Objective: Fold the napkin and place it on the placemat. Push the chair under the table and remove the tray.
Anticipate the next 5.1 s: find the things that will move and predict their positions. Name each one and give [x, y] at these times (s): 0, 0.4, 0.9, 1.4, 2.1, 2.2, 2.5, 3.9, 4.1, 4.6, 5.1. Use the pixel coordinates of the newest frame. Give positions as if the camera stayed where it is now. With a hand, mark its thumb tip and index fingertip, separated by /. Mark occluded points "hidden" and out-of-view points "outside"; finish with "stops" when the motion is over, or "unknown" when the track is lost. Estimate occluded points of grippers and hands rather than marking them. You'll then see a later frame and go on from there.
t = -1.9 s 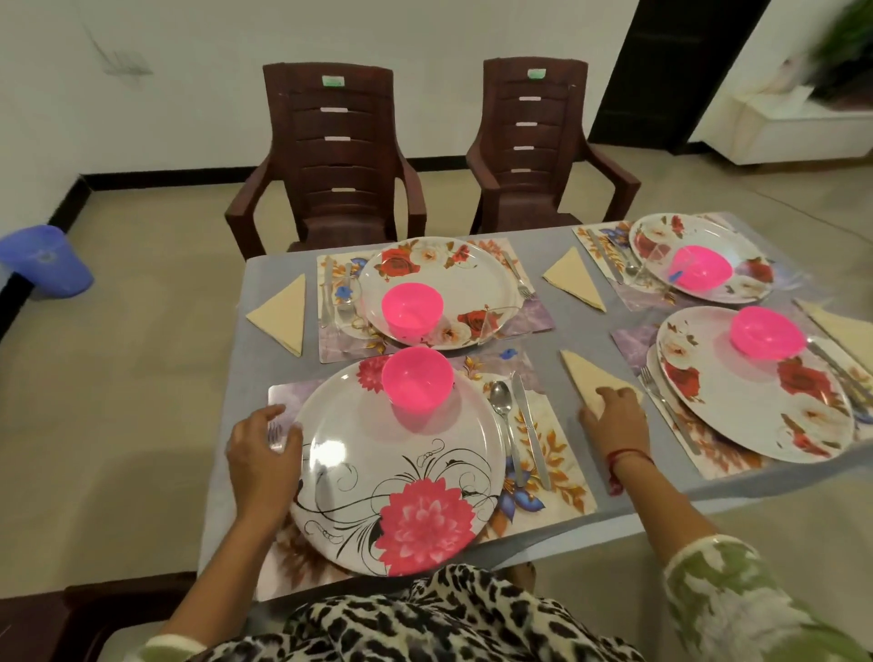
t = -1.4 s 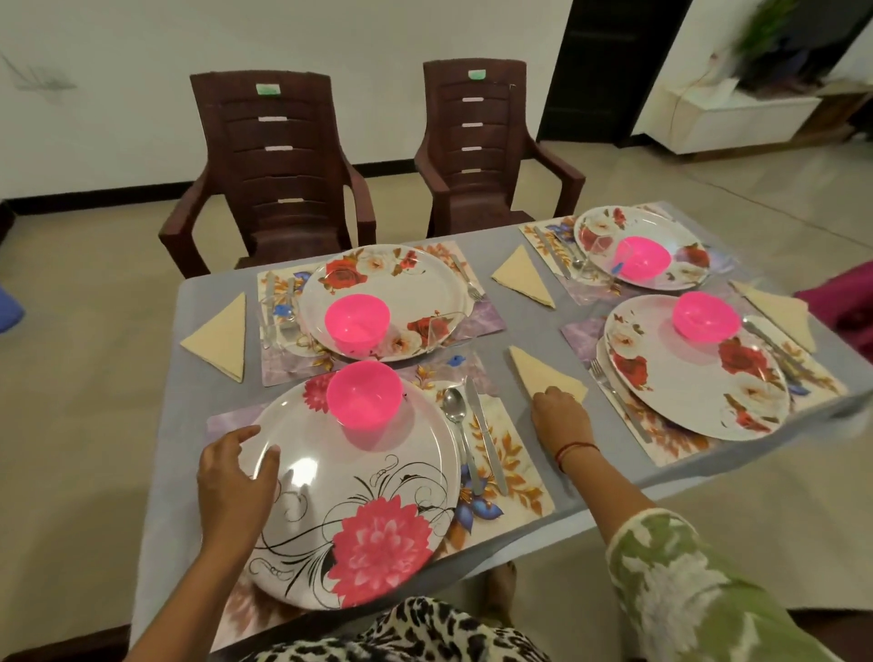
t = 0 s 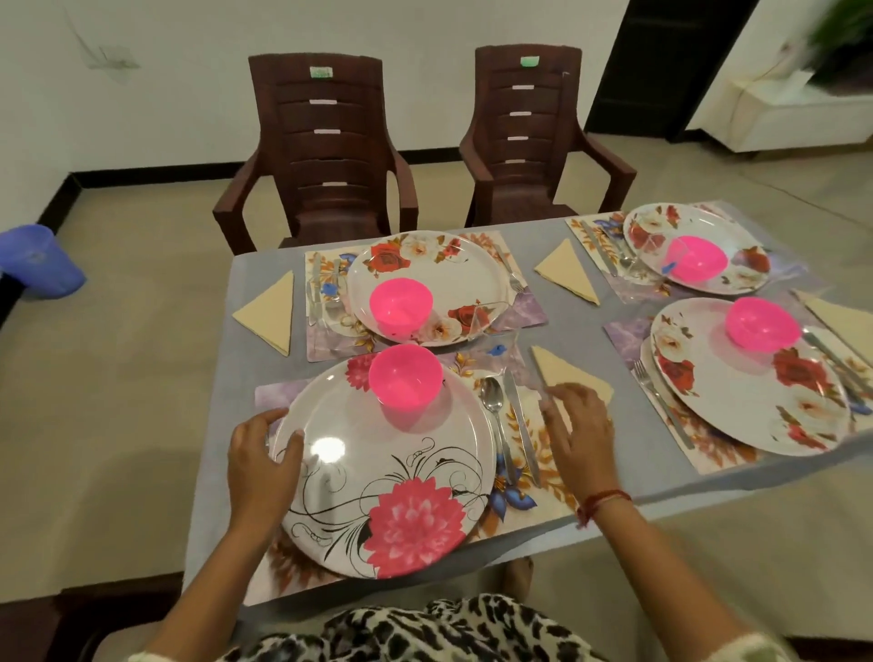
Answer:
left hand: [298, 432]/[287, 410] [336, 412]/[330, 387] [430, 404]/[409, 383] [488, 548]/[455, 532] outside outside unknown
right hand: [546, 400]/[545, 392] [555, 428]/[550, 429] [637, 363]/[619, 371] [651, 429]/[625, 435] outside outside outside unknown

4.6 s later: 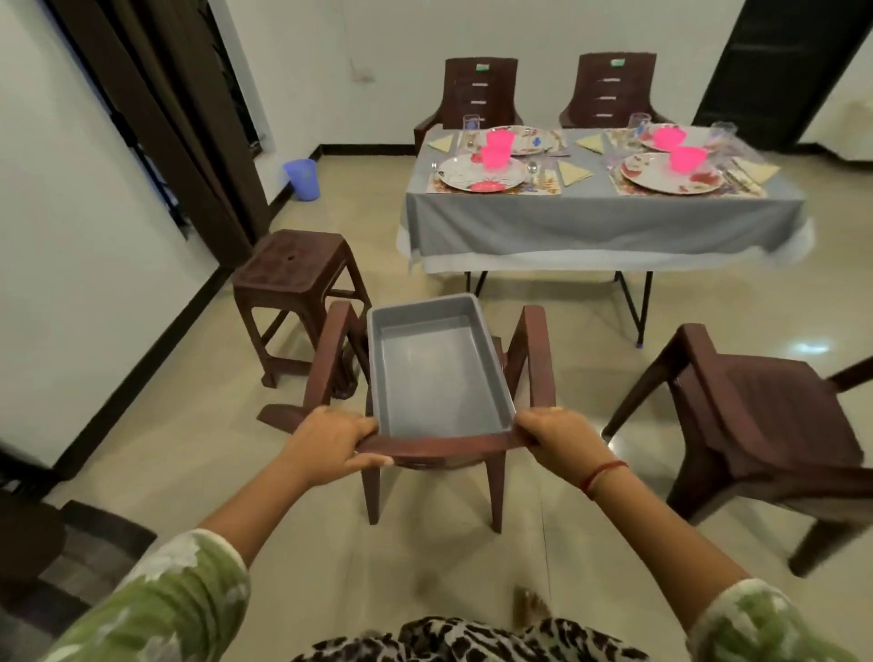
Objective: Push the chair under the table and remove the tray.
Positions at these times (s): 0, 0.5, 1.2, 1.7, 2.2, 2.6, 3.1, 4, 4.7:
brown plastic armchair: [434, 440] [496, 441] [505, 361] [503, 351] [498, 361] [495, 352] stops
brown plastic armchair: [771, 430] [771, 430] [771, 430] [771, 430] [771, 430] [771, 430] [771, 430] outside [809, 353]
gray plastic tray: [434, 371] [481, 373] [495, 320] [497, 312] [492, 314] [496, 303] stops
left hand: [393, 457]/[366, 444] [483, 460]/[444, 442] [505, 332]/[472, 333] [512, 316]/[479, 317] [515, 322]/[477, 329] [542, 318]/[525, 291] outside/[863, 387] outside outside/[859, 305]
right hand: [521, 439]/[520, 434] [602, 450]/[601, 445] [597, 334]/[594, 328] [585, 327]/[586, 310] [584, 314]/[581, 312] [607, 322]/[615, 281] outside outside outside

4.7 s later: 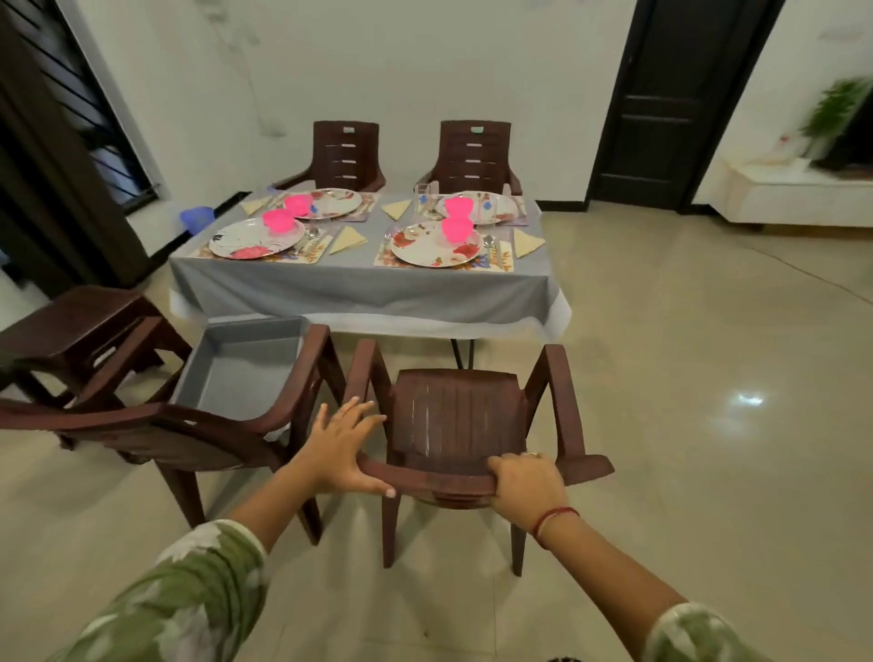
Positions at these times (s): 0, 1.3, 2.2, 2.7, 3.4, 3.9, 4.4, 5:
brown plastic armchair: [191, 430] [191, 430] [185, 439] [187, 411] [247, 424] stops
brown plastic armchair: [464, 444] [451, 401] [445, 386] stops
left hand: [397, 490]/[388, 411] [353, 382]/[359, 356] [43, 393]/[25, 377] [62, 357]/[52, 348] [121, 368]/[115, 328] [406, 372]/[411, 324] [591, 350]/[585, 316] [688, 254]/[663, 240]
right hand: [483, 483]/[495, 479] [421, 383]/[448, 402] [147, 416]/[142, 386] [155, 372]/[152, 362] [183, 350]/[211, 322] [443, 405]/[483, 388] [665, 389]/[676, 375] [765, 270]/[755, 266]

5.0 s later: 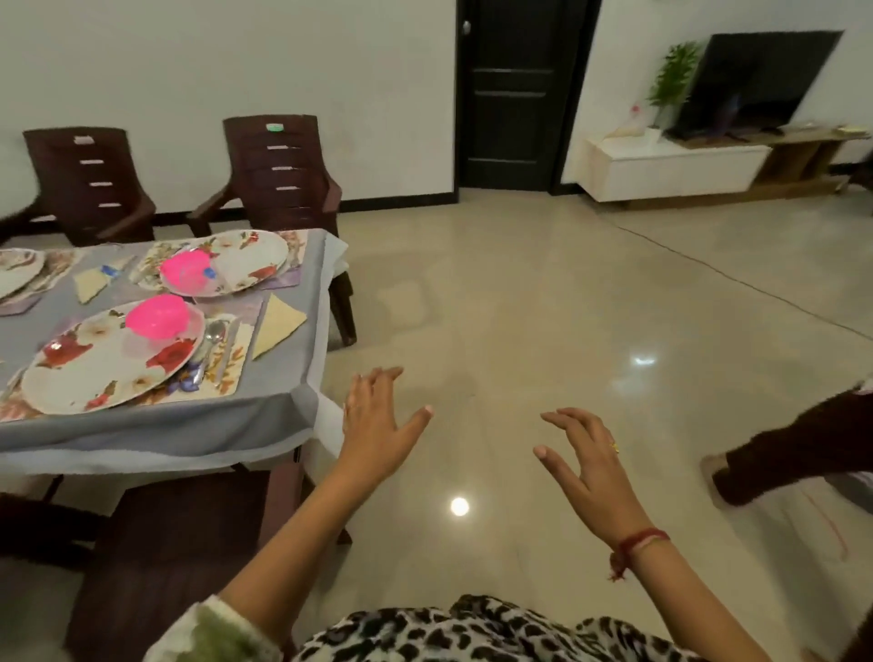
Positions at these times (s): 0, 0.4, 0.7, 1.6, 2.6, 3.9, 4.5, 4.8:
brown plastic armchair: [280, 184] [280, 184] [280, 184] [280, 184] [280, 184] [259, 183] [243, 195] [297, 329]
left hand: [429, 406]/[399, 369] [444, 306]/[409, 297] [414, 268]/[386, 263] [381, 138]/[360, 133] [298, 107]/[280, 110] [264, 122]/[260, 131] [257, 131]/[257, 142] [203, 119]/[197, 120]
right hand: [541, 450]/[539, 415] [516, 287]/[499, 285] [488, 219]/[473, 224] [415, 115]/[408, 119] [307, 96]/[292, 89] [236, 140]/[231, 140] [235, 141]/[224, 136] [179, 104]/[162, 96]

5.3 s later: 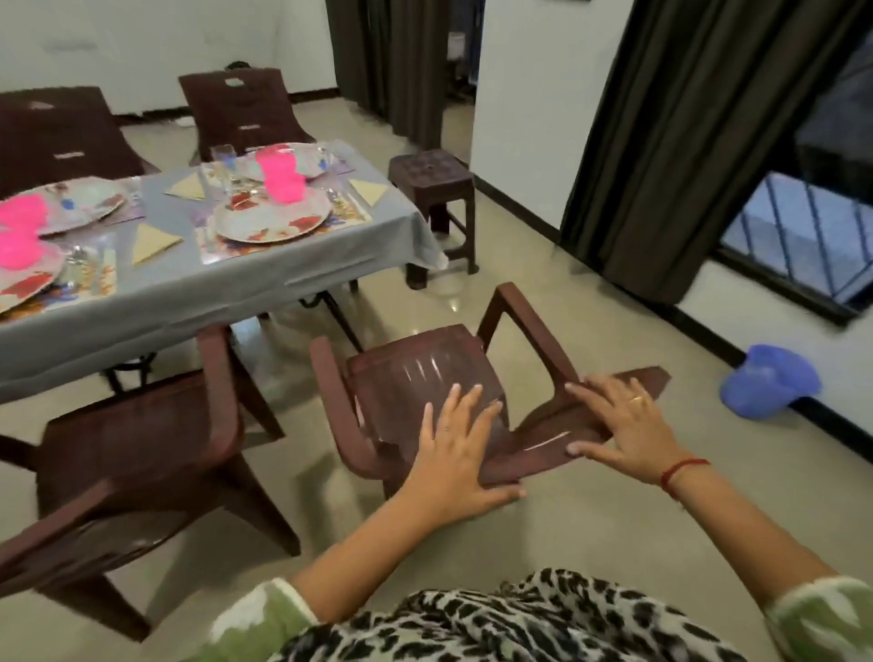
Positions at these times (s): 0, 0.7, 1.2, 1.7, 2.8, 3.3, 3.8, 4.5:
brown plastic armchair: [464, 416] [422, 406] [383, 364] [366, 360] [366, 360] [366, 360] [366, 360] hidden
left hand: [526, 489]/[499, 402] [453, 443]/[443, 436] [386, 367]/[369, 343] [387, 306]/[364, 285] [508, 181]/[480, 173] [458, 134]/[433, 131] [392, 103]/[373, 97] [305, 92]/[287, 88]
right hand: [565, 440]/[571, 390] [513, 403]/[500, 364] [444, 341]/[435, 313] [441, 296]/[430, 268] [544, 177]/[527, 173] [483, 124]/[469, 128] [408, 91]/[396, 95] [313, 91]/[306, 90]

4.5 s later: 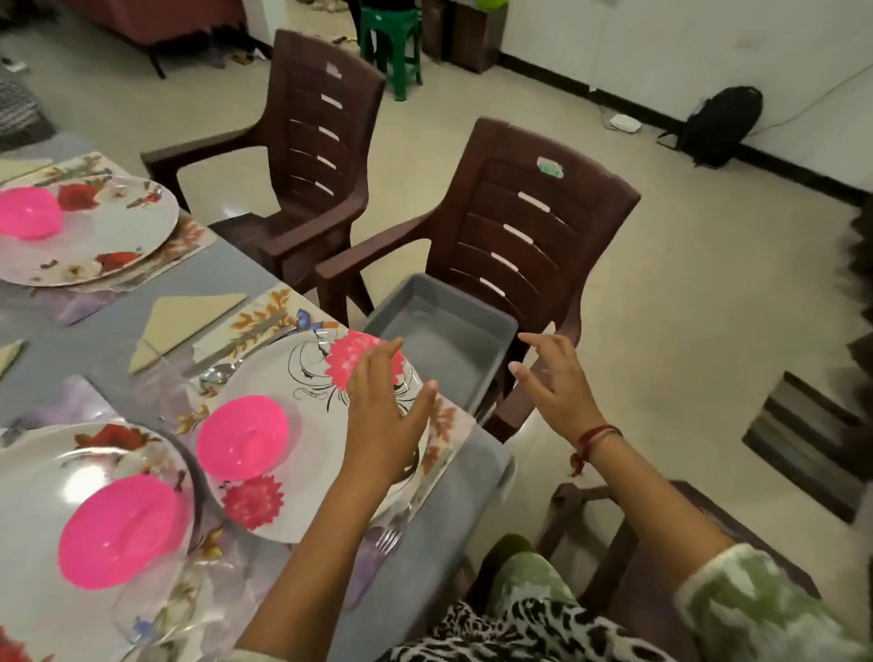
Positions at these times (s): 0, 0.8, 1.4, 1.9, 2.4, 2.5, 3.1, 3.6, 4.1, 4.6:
gray plastic tray: [436, 341] [427, 363] [431, 347] [498, 203] [573, 152] [562, 159] [816, 181] outside outside outside
left hand: [432, 380]/[403, 339] [438, 310]/[412, 302] [482, 340]/[443, 330] [456, 284]/[402, 270] [446, 194]/[430, 125] [454, 184]/[444, 111] [665, 162]/[684, 100] outside outside outside
right hand: [512, 361]/[517, 336] [500, 351]/[479, 347] [498, 343]/[487, 352] [586, 257]/[576, 254] [638, 247]/[627, 209] [696, 197]/[716, 140] outside outside outside outside

